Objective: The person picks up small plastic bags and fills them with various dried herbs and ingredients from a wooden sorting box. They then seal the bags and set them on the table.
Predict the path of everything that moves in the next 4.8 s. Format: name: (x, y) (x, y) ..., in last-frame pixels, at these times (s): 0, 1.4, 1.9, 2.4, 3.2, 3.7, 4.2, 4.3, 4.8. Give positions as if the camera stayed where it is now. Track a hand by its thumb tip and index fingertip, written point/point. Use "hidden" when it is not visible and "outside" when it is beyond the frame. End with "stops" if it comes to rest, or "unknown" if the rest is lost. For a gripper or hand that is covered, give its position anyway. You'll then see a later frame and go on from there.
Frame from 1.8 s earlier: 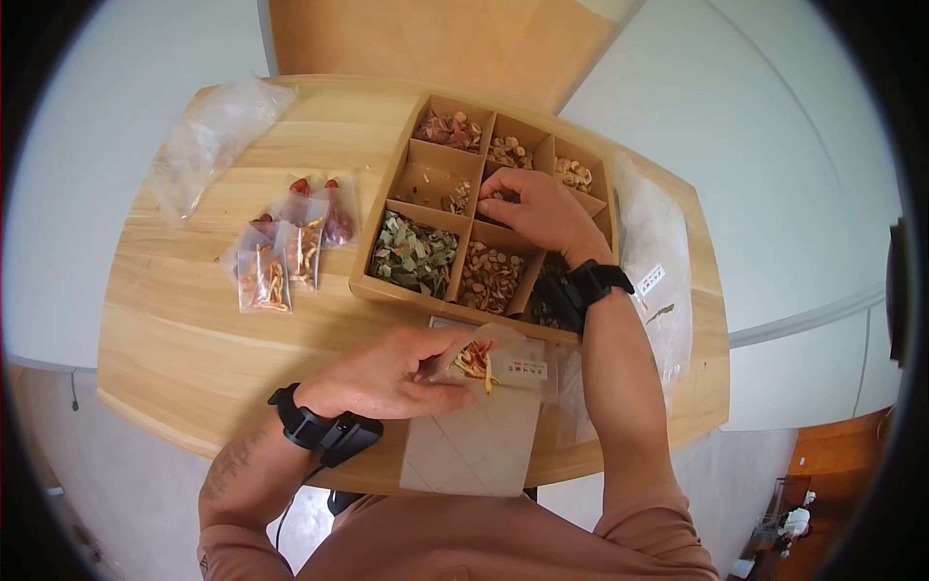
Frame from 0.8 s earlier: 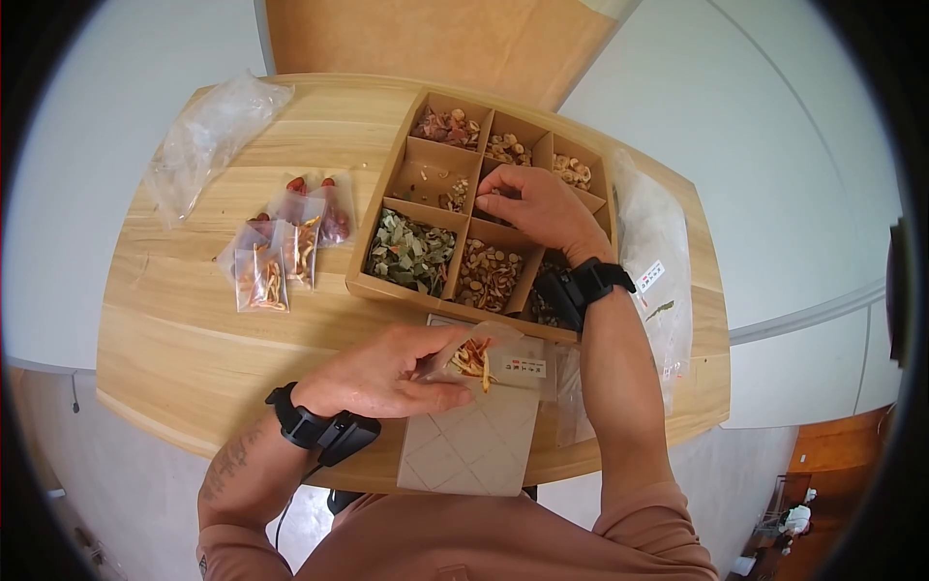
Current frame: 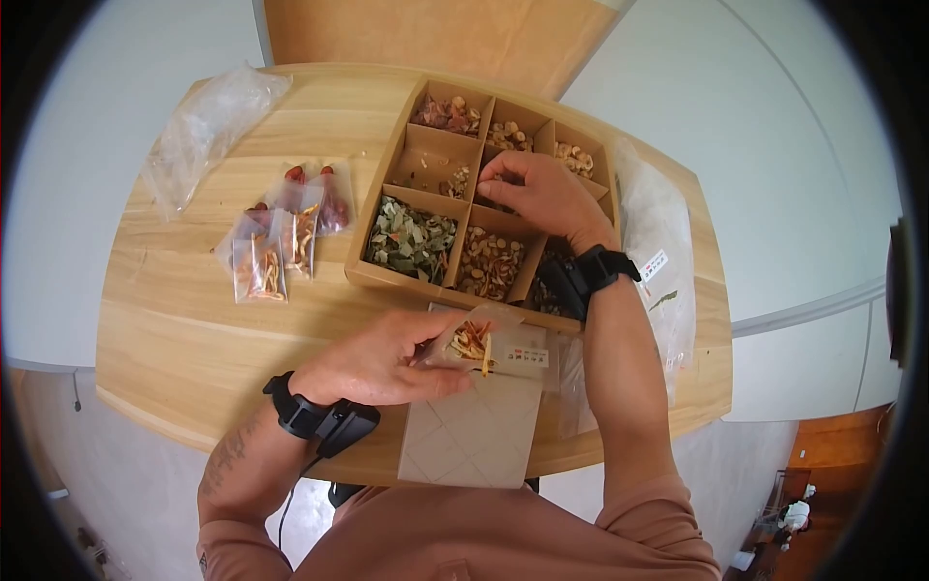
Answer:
left hand: (466, 385)/(490, 323) (467, 383)/(488, 325) (466, 384)/(485, 328) (466, 383)/(485, 327) (466, 383)/(482, 333) (468, 383)/(469, 344) (465, 384)/(482, 329) (464, 385)/(483, 328) (461, 387)/(485, 321)

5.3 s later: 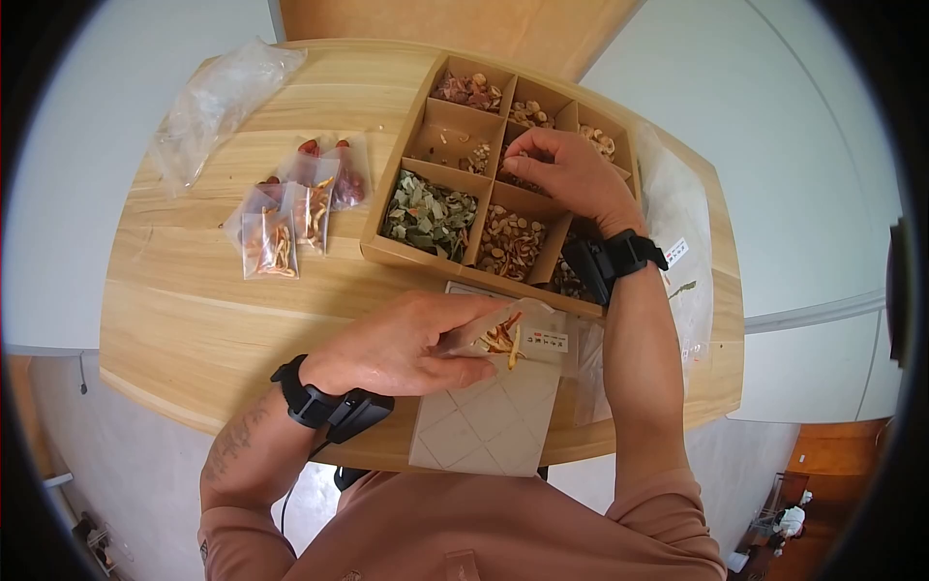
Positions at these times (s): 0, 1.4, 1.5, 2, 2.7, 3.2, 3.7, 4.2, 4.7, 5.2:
single orange peel strip: hidden hidden hidden hidden hidden hidden (516, 349) (518, 349) (520, 351) (502, 393)

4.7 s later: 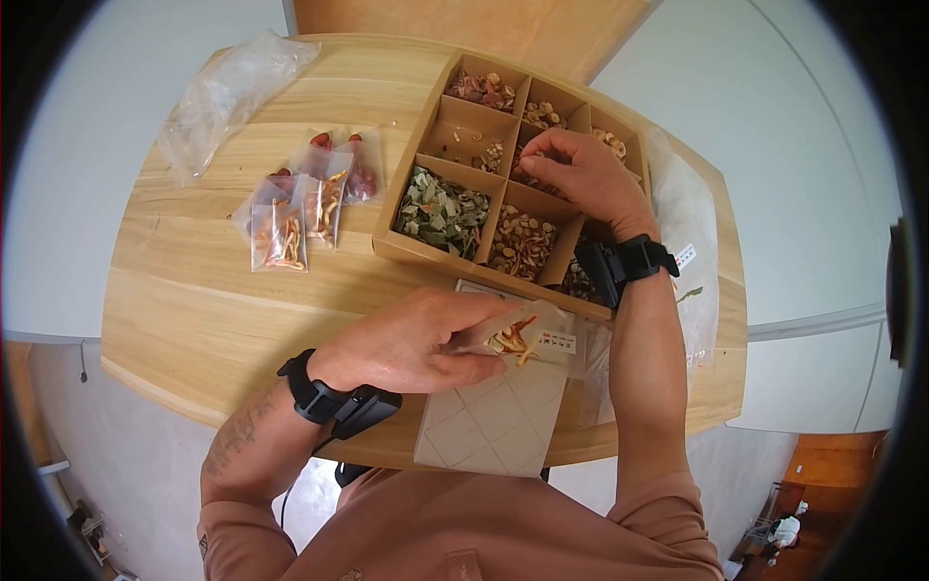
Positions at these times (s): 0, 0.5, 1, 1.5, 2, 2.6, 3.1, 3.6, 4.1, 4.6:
small clear bag of orange peel strips: (502, 336) (503, 336) (502, 328) (492, 318) (492, 307) (477, 282) (484, 281) (507, 296) (507, 306) (457, 323)
pinch of dried peel strips: hidden hidden hidden hidden (543, 164) (588, 187) (615, 242) (555, 277) (559, 306) hidden
single orange peel strip: (528, 352) (510, 393) stops
left hand: (494, 371)/(514, 307) (496, 369)/(517, 315) (497, 366)/(515, 310) (505, 359)/(524, 309) (507, 358)/(530, 297) (502, 344)/(525, 260) (513, 347)/(523, 251) (537, 358)/(553, 278) (535, 366)/(553, 288) (491, 380)/(503, 296)
right hand: (528, 162)/(529, 163) (529, 165)/(531, 166) (529, 167)/(530, 164) (534, 167)/(532, 164) (550, 165)/(545, 164) (594, 188)/(576, 177) (622, 249)/(594, 232) (570, 293)/(543, 271) (589, 301)/(556, 296) (550, 336)/(509, 313)

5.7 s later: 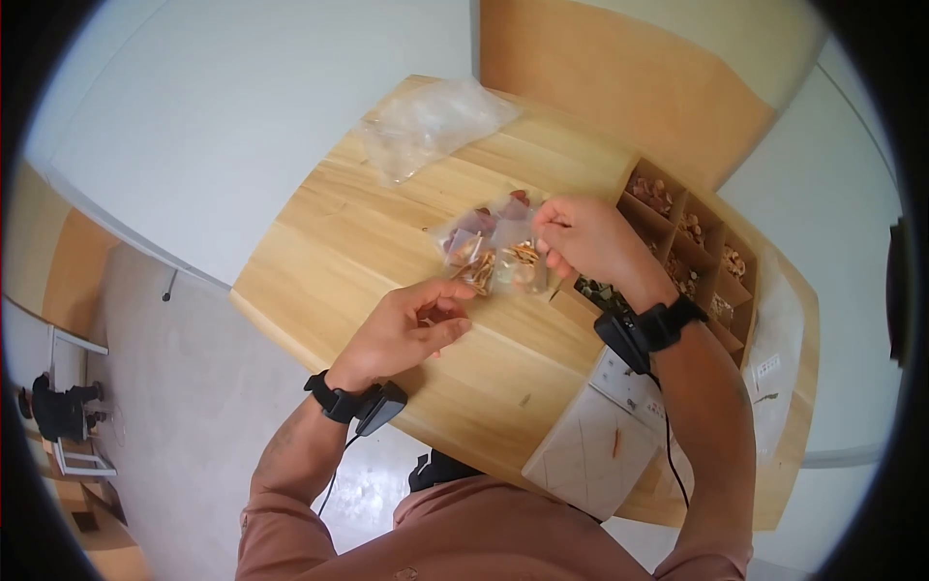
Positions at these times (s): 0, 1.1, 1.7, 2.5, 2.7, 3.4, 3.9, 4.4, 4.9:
small clear bag of orange peel strips: (521, 264) (519, 305) stops
small empty clear bag with label: hidden hidden hidden hidden hidden (681, 449) (749, 419) (670, 342) (670, 361)
left hand: (462, 329)/(469, 297) (489, 388)/(503, 377) (515, 415)/(523, 403) (502, 410)/(519, 399) (500, 411)/(517, 400) (491, 425)/(499, 411) (670, 394)/(697, 361) (658, 311)/(680, 265) (646, 372)/(706, 298)
right hand: (544, 233)/(539, 239) (626, 433)/(632, 424) (720, 383)/(720, 366) (711, 507)/(726, 486) (695, 497)/(719, 470) (691, 467)/(701, 453) (772, 411)/(773, 411) (702, 317)/(695, 311) (680, 340)/(680, 337)

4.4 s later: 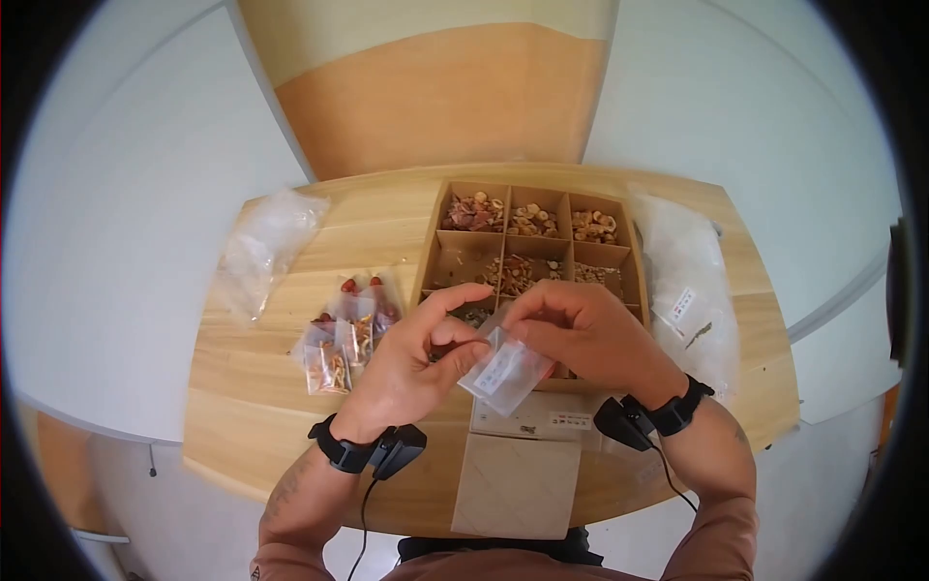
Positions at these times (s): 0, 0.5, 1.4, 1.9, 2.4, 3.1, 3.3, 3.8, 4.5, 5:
small empty clear bag with label: (504, 372) (509, 391) (490, 384) (472, 402) (463, 349) (491, 425) (491, 431) (502, 459) (510, 471) (516, 471)
left hand: (478, 348)/(481, 291) (497, 408)/(505, 320) (485, 395)/(496, 311) (460, 400)/(467, 312) (483, 390)/(454, 297) (482, 443)/(511, 414) (486, 452)/(506, 433) (481, 477)/(484, 454) (491, 466)/(494, 460) (493, 469)/(497, 464)
right hand: (523, 332)/(518, 327) (509, 367)/(516, 359) (472, 359)/(488, 350) (453, 380)/(461, 368) (481, 340)/(490, 334) (496, 426)/(502, 383) (497, 433)/(497, 385) (511, 448)/(499, 405) (567, 339)/(556, 322) (536, 340)/(532, 333)

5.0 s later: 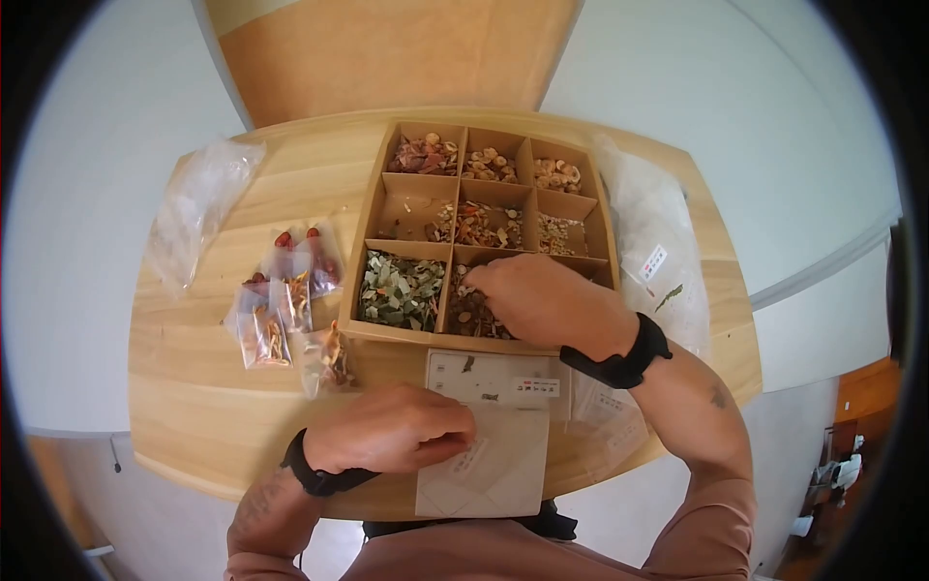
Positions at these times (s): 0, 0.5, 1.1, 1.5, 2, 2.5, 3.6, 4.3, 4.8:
small empty clear bag with label: (483, 447) (478, 452) (478, 445) (478, 445) (477, 444) (473, 436) (494, 287) (485, 289) (483, 300)
handful of dried root slices: (469, 308) (467, 301) hidden hidden hidden (477, 268) (540, 222) (540, 240) (536, 247)
left hand: (458, 447)/(462, 441) (460, 444)/(460, 436) (457, 439)/(457, 432) (460, 439)/(462, 429) (459, 438)/(462, 428) (456, 433)/(461, 426) (479, 310)/(479, 309) (472, 324)/(475, 307) (481, 339)/(488, 318)
right hand: (497, 297)/(491, 289) (460, 311)/(459, 291) (449, 313)/(448, 308) (449, 310)/(447, 311) (449, 315)/(453, 318) (460, 275)/(464, 279) (572, 180)/(556, 200) (575, 207)/(558, 227) (569, 211)/(545, 228)

